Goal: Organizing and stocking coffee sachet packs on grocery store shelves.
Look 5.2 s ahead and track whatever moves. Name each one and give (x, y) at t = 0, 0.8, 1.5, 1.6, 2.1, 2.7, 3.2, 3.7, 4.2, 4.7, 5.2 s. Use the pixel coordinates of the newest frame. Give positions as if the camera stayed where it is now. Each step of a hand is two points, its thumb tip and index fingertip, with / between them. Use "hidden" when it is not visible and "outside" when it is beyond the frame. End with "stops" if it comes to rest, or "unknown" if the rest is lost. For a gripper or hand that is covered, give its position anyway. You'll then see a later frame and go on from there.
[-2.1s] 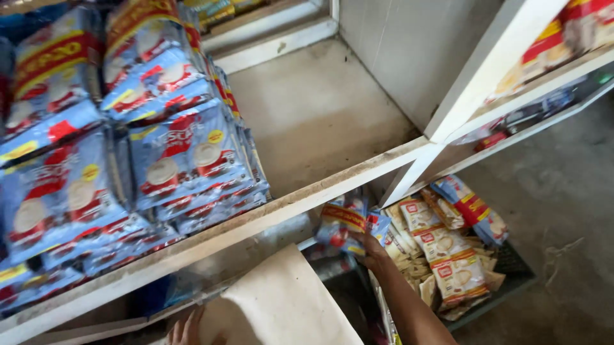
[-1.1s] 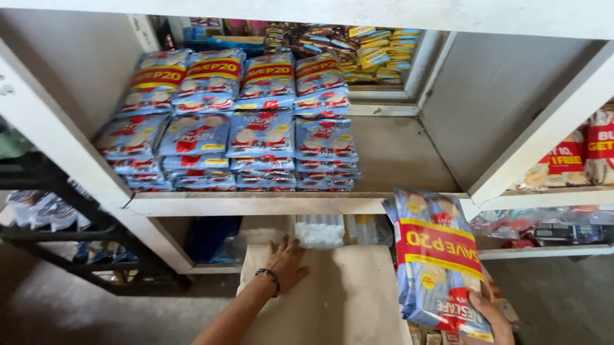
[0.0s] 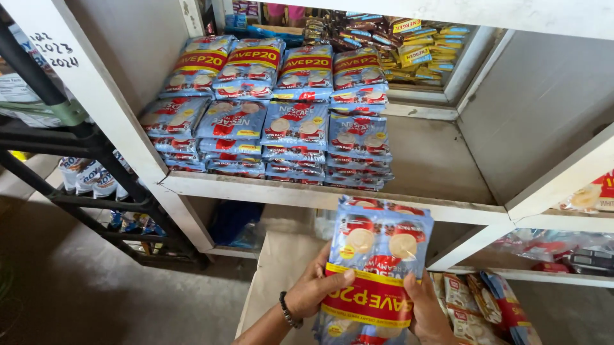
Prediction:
blue Nescafe sachet bundle with red and yellow band: (372, 283) (376, 274) (378, 283) (380, 283) (379, 277) (381, 272) (386, 253) (365, 274) (360, 276) (355, 241) (346, 264)
left hand: (349, 277)/(353, 242) (359, 298)/(355, 264) (353, 303)/(352, 274) (347, 296)/(351, 274) (360, 321)/(352, 271) (351, 297)/(350, 263) (326, 277)/(340, 270) (304, 244)/(315, 248) (304, 234)/(311, 246) (287, 224)/(305, 220) (288, 204)/(314, 217)
right hand: (408, 277)/(396, 257) (407, 245)/(403, 229) (421, 248)/(401, 250) (417, 244)/(404, 248) (417, 232)/(407, 229) (424, 230)/(417, 224) (444, 222)/(432, 220) (442, 267)/(429, 241) (421, 262)/(418, 249) (417, 259)/(410, 247) (385, 299)/(373, 256)

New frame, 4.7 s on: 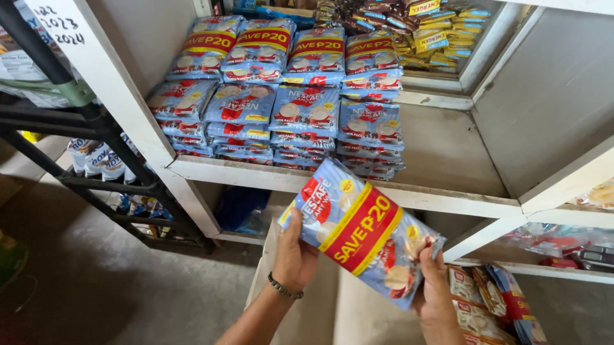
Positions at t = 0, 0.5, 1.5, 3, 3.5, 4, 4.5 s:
blue Nescafe sachet bundle with red and yellow band: (361, 231) (349, 255) (227, 34) (185, 62) (339, 75) stops
left hand: (294, 213)/(312, 209) (295, 192)/(321, 207) (205, 167)/(172, 150) (225, 134)/(193, 104) (320, 249)/(319, 239) (327, 241)/(322, 236) (301, 249)/(292, 233)
right hand: (425, 253)/(418, 241) (390, 292)/(379, 248) (234, 34)/(237, 33) (187, 76)/(204, 61) (305, 224)/(303, 216) (359, 249)/(362, 246) (334, 245)/(334, 239)

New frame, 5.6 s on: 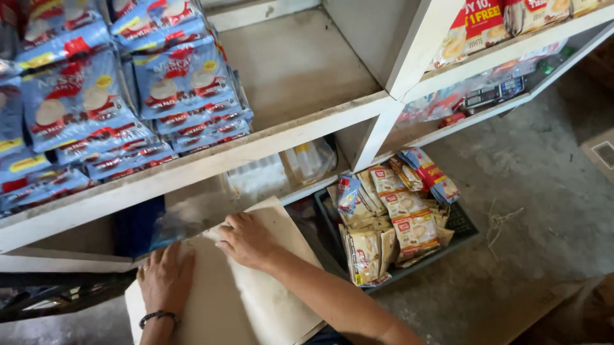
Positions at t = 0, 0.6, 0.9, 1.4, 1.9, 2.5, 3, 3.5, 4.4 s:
left hand: (192, 257)/(179, 246) (195, 256)/(179, 243) (194, 257)/(177, 246) (196, 256)/(178, 244) (199, 254)/(179, 242) (197, 254)/(179, 241) (200, 255)/(182, 241) (197, 258)/(178, 244) (179, 268)/(163, 247)
right hand: (219, 244)/(223, 233) (222, 249)/(225, 238) (221, 247)/(223, 236) (222, 246)/(226, 237) (222, 247)/(226, 236) (221, 246)/(227, 237) (225, 247)/(230, 238) (225, 247)/(227, 239) (206, 260)/(198, 246)

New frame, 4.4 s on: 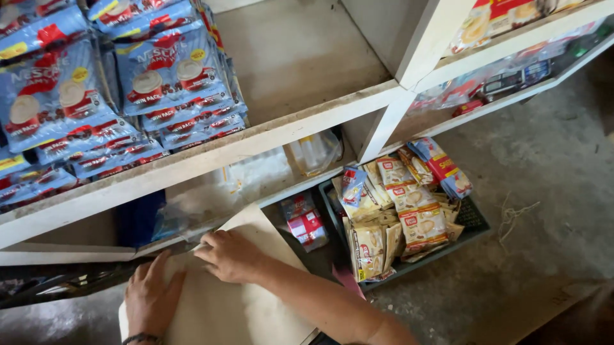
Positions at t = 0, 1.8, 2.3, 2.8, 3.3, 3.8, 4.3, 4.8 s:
blue Nescafe sachet bundle with red and yellow band: (304, 222) (304, 222) (298, 215) (311, 217) (325, 211) (309, 221) (195, 306) (226, 288)
right hand: (209, 268)/(201, 253) (309, 255)/(314, 259) (305, 243)/(312, 240) (331, 220)/(336, 213) (367, 190)/(374, 180) (402, 178)/(404, 159) (255, 245)/(260, 212) (321, 237)/(316, 216)

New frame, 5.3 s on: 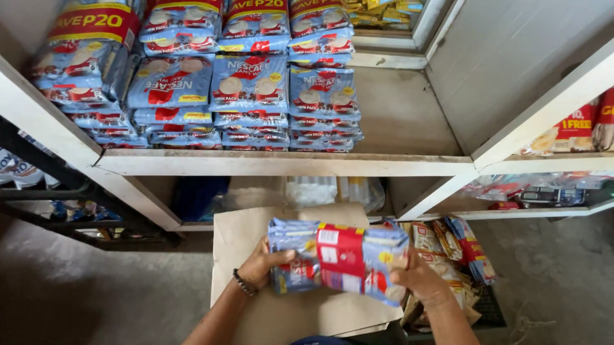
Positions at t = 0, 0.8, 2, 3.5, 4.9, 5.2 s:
blue Nescafe sachet bundle with red and yellow band: (339, 259) (351, 266) (351, 262) (321, 252) (331, 254) (331, 255)
left hand: (292, 257)/(299, 238) (305, 262)/(310, 237) (289, 257)/(297, 238) (269, 252)/(276, 246) (280, 268)/(277, 233) (283, 255)/(273, 257)
right hand: (389, 278)/(375, 240) (396, 277)/(392, 243) (403, 240)/(389, 247) (364, 270)/(368, 240) (377, 257)/(388, 238) (369, 273)/(383, 231)

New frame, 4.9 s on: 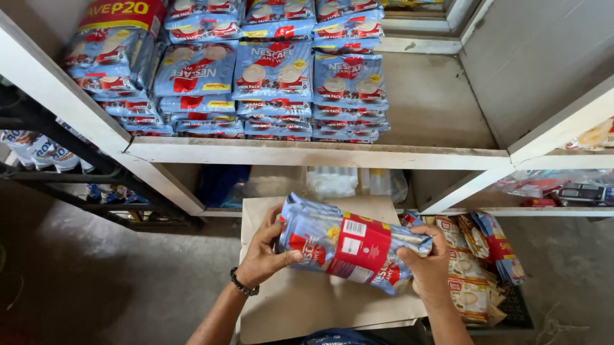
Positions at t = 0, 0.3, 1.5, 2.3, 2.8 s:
blue Nescafe sachet bundle with red and yellow band: (355, 246) (354, 247) (359, 274) (361, 280) (359, 260)
left hand: (303, 258)/(300, 223) (305, 246)/(296, 247) (307, 285)/(300, 280) (307, 287)/(299, 282) (309, 252)/(302, 247)
right hand: (402, 252)/(415, 232) (393, 268)/(410, 225) (421, 280)/(407, 271) (423, 289)/(408, 275) (397, 288)/(388, 241)

